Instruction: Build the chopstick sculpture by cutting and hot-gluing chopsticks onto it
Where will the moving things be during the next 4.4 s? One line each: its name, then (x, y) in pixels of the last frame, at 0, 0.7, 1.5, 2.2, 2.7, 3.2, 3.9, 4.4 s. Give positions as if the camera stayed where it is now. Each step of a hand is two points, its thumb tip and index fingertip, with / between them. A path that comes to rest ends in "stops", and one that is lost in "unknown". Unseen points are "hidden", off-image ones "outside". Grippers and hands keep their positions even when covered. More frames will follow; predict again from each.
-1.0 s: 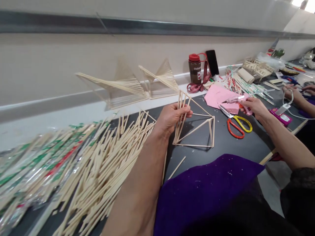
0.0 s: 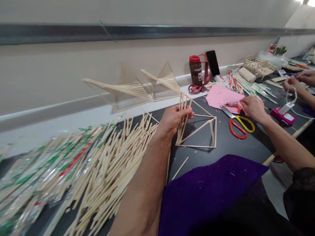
right hand: (241, 103)/(239, 104) (190, 99)/(189, 106) (188, 100)/(196, 107) (189, 101)/(196, 108) (189, 101)/(195, 108) (186, 99)/(193, 107) (187, 98)/(195, 106) (187, 96)/(193, 105)

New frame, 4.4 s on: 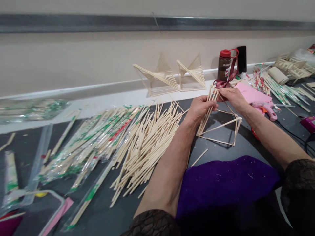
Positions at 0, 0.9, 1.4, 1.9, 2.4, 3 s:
left hand: (218, 103)/(216, 102) (214, 96)/(210, 101) (203, 131)/(203, 123) (201, 133)/(201, 125) (202, 135)/(204, 123) (204, 134)/(204, 124)
right hand: (218, 89)/(220, 99) (242, 80)/(240, 87) (211, 153)/(217, 160) (210, 137)/(207, 134) (209, 140)/(208, 145) (207, 139)/(202, 136)

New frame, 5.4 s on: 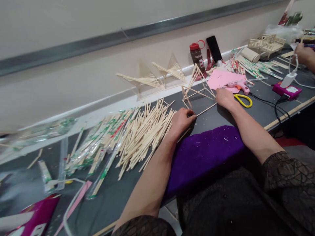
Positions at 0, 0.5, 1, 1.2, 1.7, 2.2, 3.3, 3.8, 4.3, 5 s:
square-based chopstick frame sculpture: (198, 95) (196, 98) (194, 97) (189, 99) (190, 99) (190, 99) (189, 94) (188, 97) (188, 97) (190, 93)
left hand: (194, 116)/(195, 116) (171, 118)/(173, 115) (203, 117)/(204, 114) (200, 118)/(200, 115) (199, 119)/(200, 117) (199, 119)/(200, 119) (203, 98)/(204, 95) unknown

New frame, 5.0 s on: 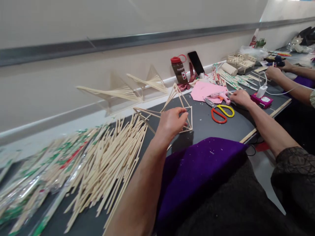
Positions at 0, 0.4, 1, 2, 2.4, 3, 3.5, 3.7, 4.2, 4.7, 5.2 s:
pink hot glue gun: (221, 96) (220, 92) (206, 91) (213, 90) (199, 106) (199, 114) (199, 115) stops
square-based chopstick frame sculpture: (172, 107) (172, 105) (169, 113) (169, 113) (169, 113) (166, 114) stops
left hand: (187, 114)/(188, 112) (187, 112)/(190, 110) (197, 120)/(194, 115) (204, 128)/(201, 132) (205, 148)/(204, 154) (179, 138)/(183, 135) stops
right hand: (230, 97)/(232, 98) (224, 97)/(226, 99) (213, 101)/(218, 104) (213, 102)/(215, 101) (205, 116)/(203, 115) (205, 122)/(209, 126) (207, 124)/(217, 129) (207, 124)/(218, 130) (207, 125)/(218, 130) (207, 125)/(219, 130) (206, 125)/(216, 130)

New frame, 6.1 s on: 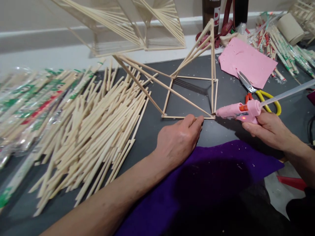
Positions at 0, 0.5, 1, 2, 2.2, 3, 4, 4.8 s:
pink hot glue gun: (243, 110) (244, 111) (245, 112) (245, 113) (244, 114) (278, 60) (260, 72) (260, 72)
right hand: (244, 125)/(254, 134) (245, 124)/(255, 134) (246, 125)/(257, 135) (247, 126)/(257, 135) (246, 126)/(258, 135) (271, 65)/(271, 73) (211, 103)/(213, 106) (210, 103)/(213, 108)

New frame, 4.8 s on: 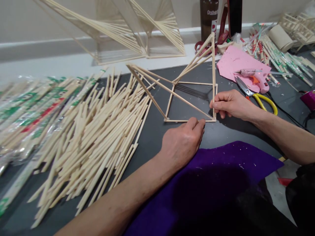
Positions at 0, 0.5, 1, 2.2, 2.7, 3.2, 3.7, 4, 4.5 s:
square-based chopstick frame sculpture: (187, 88) (187, 89) (187, 89) (188, 89) (188, 89) (189, 89) (191, 85) (187, 76) (194, 92)
left hand: (201, 129)/(203, 123) (201, 129)/(202, 123) (202, 129)/(202, 123) (202, 129)/(202, 122) (202, 129)/(202, 123) (201, 125)/(201, 122) (199, 116)/(195, 118) (197, 111)/(192, 113) (204, 122)/(200, 126)
right hand: (211, 106)/(214, 110) (212, 106)/(213, 111) (211, 107)/(214, 113) (211, 106)/(213, 113) (211, 107)/(214, 113) (220, 107)/(221, 109) (223, 105)/(224, 109) (222, 105)/(222, 109) (222, 105)/(220, 110)

